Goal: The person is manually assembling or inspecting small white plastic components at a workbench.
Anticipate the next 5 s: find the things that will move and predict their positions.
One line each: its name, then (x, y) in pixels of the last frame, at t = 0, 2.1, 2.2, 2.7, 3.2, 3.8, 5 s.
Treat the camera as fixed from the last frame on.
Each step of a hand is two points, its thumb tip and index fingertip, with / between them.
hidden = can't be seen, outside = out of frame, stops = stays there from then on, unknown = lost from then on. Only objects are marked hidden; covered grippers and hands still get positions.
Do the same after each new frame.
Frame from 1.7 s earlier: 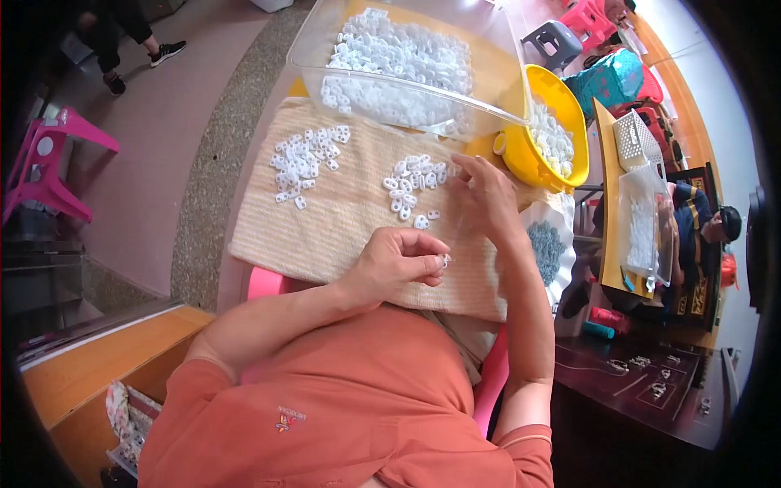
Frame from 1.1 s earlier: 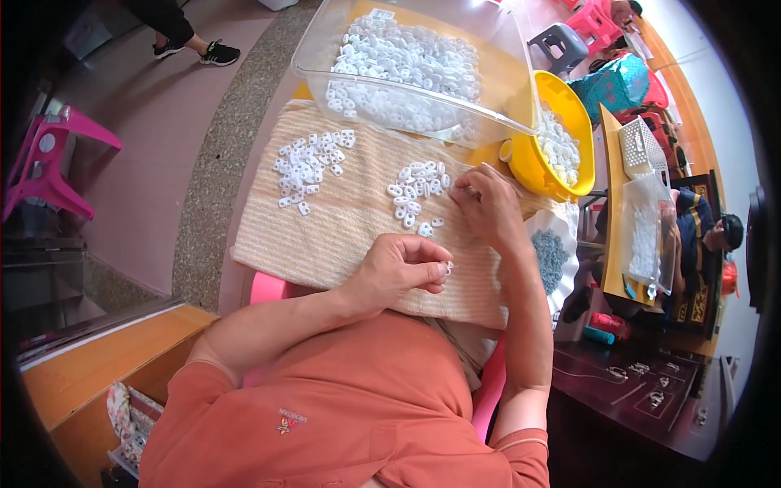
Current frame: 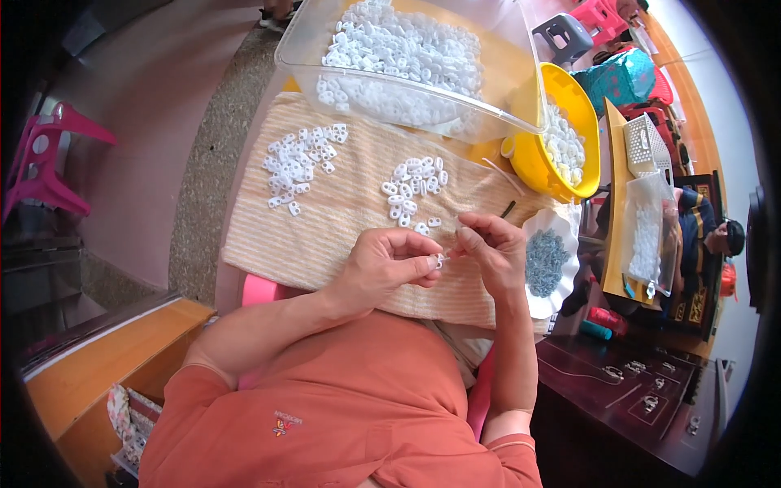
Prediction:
right hand: (462, 231)/(460, 221) (446, 268)/(444, 242) (446, 268)/(443, 242) (446, 270)/(445, 243) (446, 267)/(446, 243) (444, 269)/(443, 244) (446, 278)/(449, 252)

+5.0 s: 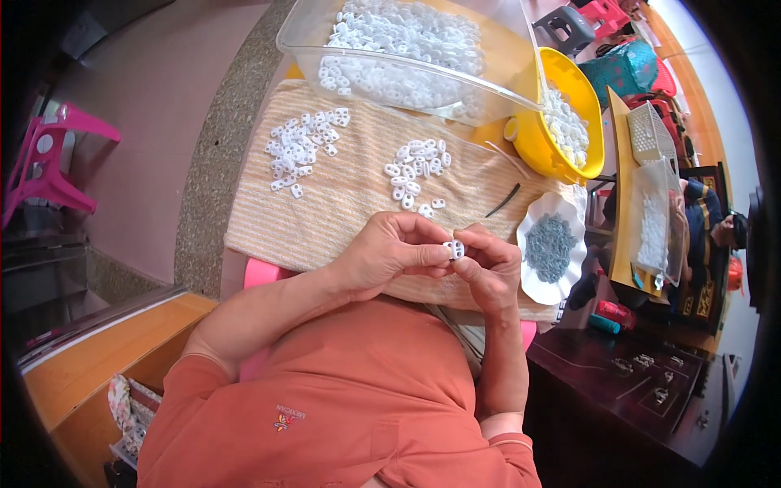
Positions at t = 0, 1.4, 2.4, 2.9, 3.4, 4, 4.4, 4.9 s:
white plastic cord-lock insert: (449, 249) (452, 266) (480, 233) hidden hidden hidden hidden hidden
white plastic cord-lock shell: (458, 249) (457, 266) (484, 232) hidden hidden hidden hidden hidden
white plastic cord-lock insert: (438, 204) (438, 204) (438, 204) (438, 204) (438, 204) (438, 204) (439, 210) (441, 229)
left hand: (443, 249)/(449, 242) (449, 265)/(440, 264) (444, 245)/(447, 246) (443, 241)/(445, 241) (431, 222)/(433, 222) (406, 183)/(407, 184) (412, 192)/(414, 189) (433, 226)/(435, 227)
right hand: (451, 261)/(454, 233) (447, 278)/(453, 250) (477, 240)/(480, 225) (497, 232)/(497, 221) (583, 162)/(600, 141) (457, 208)/(457, 195) (447, 212)/(451, 203) (442, 239)/(445, 233)

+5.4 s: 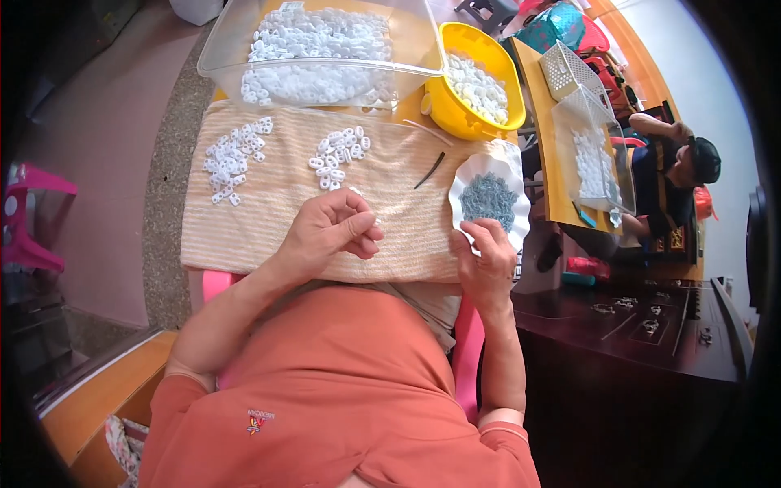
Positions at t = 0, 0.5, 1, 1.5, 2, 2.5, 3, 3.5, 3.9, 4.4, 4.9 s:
white plastic cord-lock insert: (376, 221) (384, 228) (385, 227) (382, 230) (396, 244) (389, 240) (392, 242) (393, 244) (394, 245) (390, 254) (387, 240)
small metal spring: hidden hidden hidden (464, 227) (404, 238) hidden hidden hidden hidden hidden hidden
small metal spring: hidden hidden hidden hidden hidden hidden hidden (483, 213) (399, 240) stops
left hand: (371, 216)/(371, 220) (378, 233)/(377, 231) (378, 232)/(379, 227) (379, 235)/(379, 229) (389, 243)/(395, 244) (389, 238)/(394, 247) (390, 240)/(394, 247) (390, 236)/(391, 244) (392, 242)/(395, 250) (390, 242)/(397, 248) (386, 239)/(394, 232)
right hand: (460, 235)/(465, 226) (458, 238)/(469, 224) (459, 235)/(465, 231) (466, 234)/(469, 228) (411, 242)/(407, 236) (398, 243)/(396, 234) (401, 245)/(400, 241) (480, 220)/(484, 210) (403, 249)/(402, 235) (403, 244)/(402, 236) (405, 239)/(402, 234)

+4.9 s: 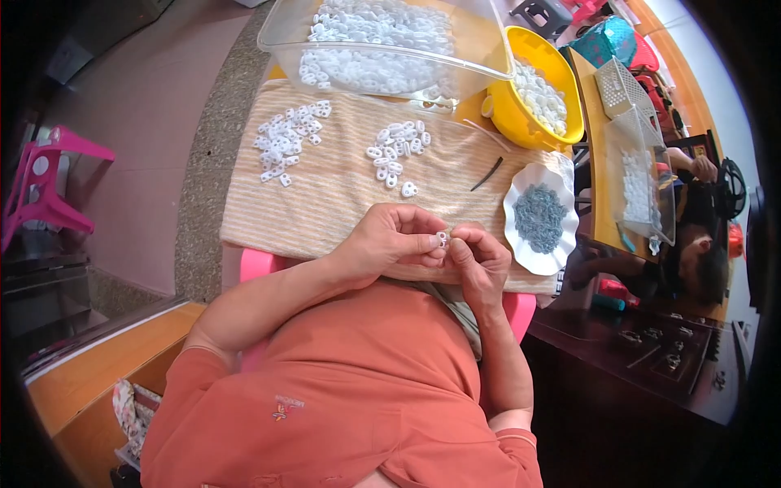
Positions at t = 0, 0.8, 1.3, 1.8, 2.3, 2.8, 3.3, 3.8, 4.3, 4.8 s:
white plastic cord-lock insert: (442, 239) (441, 239) (441, 240) (441, 245) (442, 244) (442, 240) (441, 237) (451, 251) (450, 254) (448, 245)
left hand: (438, 238)/(445, 231) (437, 238)/(445, 232) (437, 239)/(444, 233) (437, 244)/(442, 237) (438, 246)/(444, 237) (437, 240)/(443, 234) (436, 237)/(441, 231) (438, 256)/(449, 246) (439, 261)/(449, 249) (439, 249)/(447, 241)
right hand: (455, 240)/(452, 234) (451, 246)/(450, 241) (449, 247)/(447, 242) (449, 244)/(444, 243) (447, 243)/(444, 245) (449, 240)/(446, 238) (451, 240)/(450, 238) (408, 198)/(408, 187) (394, 192)/(397, 182) (435, 190)/(440, 174)

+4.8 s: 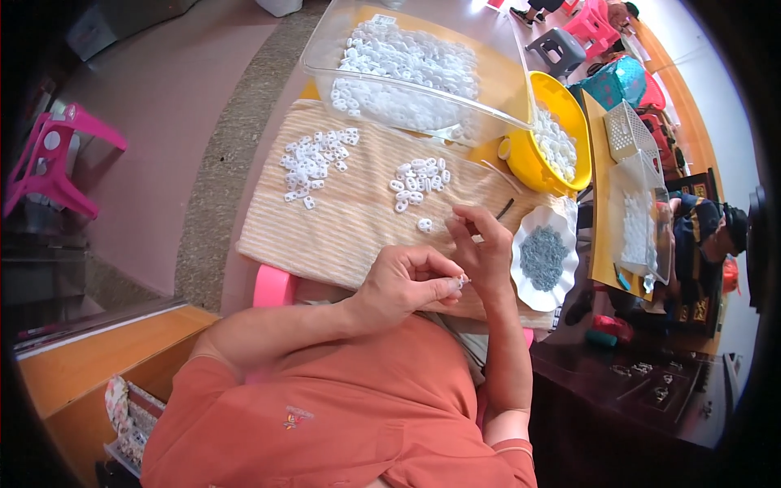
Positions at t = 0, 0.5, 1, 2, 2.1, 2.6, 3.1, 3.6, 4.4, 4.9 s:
white plastic cord-lock insert: (461, 281) (450, 254) (449, 253) (449, 251) (448, 251) (447, 253) (448, 256) (447, 259) stops
white plastic cord-lock shell: hidden (457, 242) (454, 249) (457, 251) (457, 251) (457, 251) (458, 252) (460, 255) stops
left hand: (453, 283)/(461, 277) (442, 255)/(448, 250) (440, 254)/(446, 247) (438, 253)/(444, 244) (438, 252)/(444, 244) (439, 254)/(444, 248) (441, 255)/(444, 250) (442, 258)/(446, 252) (443, 260)/(447, 255) (442, 261)/(448, 258)
right hand: (451, 226)/(457, 212) (462, 251)/(462, 239) (456, 261)/(455, 239) (458, 257)/(454, 245) (458, 257)/(455, 244) (458, 259)/(455, 237) (461, 263)/(457, 239) (459, 262)/(459, 241) (460, 265)/(458, 243) (458, 268)/(455, 247)

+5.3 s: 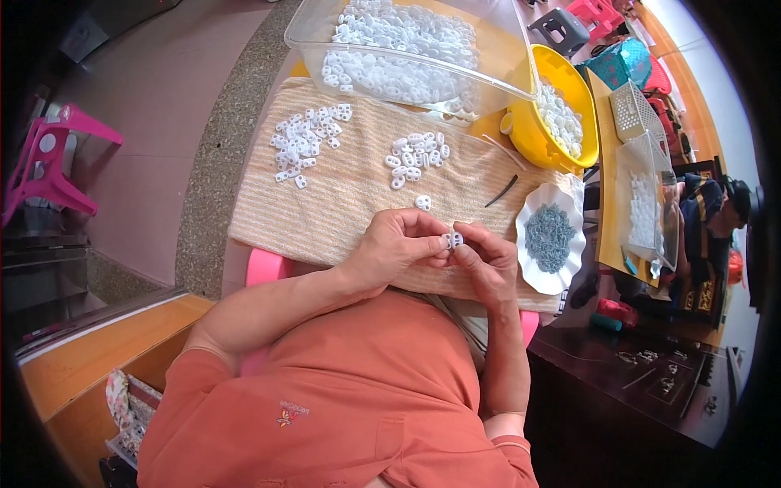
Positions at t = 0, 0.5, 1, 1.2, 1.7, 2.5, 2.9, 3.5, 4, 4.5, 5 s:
white plastic cord-lock insert: (447, 240) (452, 242) (458, 252) (458, 255) (457, 258) hidden hidden hidden hidden hidden hidden
white plastic cord-lock shell: (456, 240) (459, 242) (465, 252) (465, 255) (461, 259) hidden hidden hidden hidden hidden hidden
white plastic cord-lock insert: hidden hidden hidden hidden hidden hidden hidden hidden (383, 152) (396, 164) (404, 175)
left hand: (444, 240)/(449, 237) (444, 241)/(450, 235) (451, 245)/(450, 243) (451, 252)/(445, 250) (453, 261)/(449, 260) (358, 151)/(354, 139) (338, 149)/(332, 142) (349, 135)/(347, 124) (378, 156)/(380, 143) (391, 169)/(392, 159) (401, 182)/(401, 173)
right hand: (457, 250)/(453, 227) (457, 253)/(454, 231) (452, 262)/(460, 242) (452, 263)/(455, 240) (450, 270)/(452, 248) (557, 169)/(563, 152) (543, 215)/(551, 198) (560, 263)/(566, 246) (532, 270)/(538, 259) (521, 265)/(530, 254) (517, 262)/(530, 250)

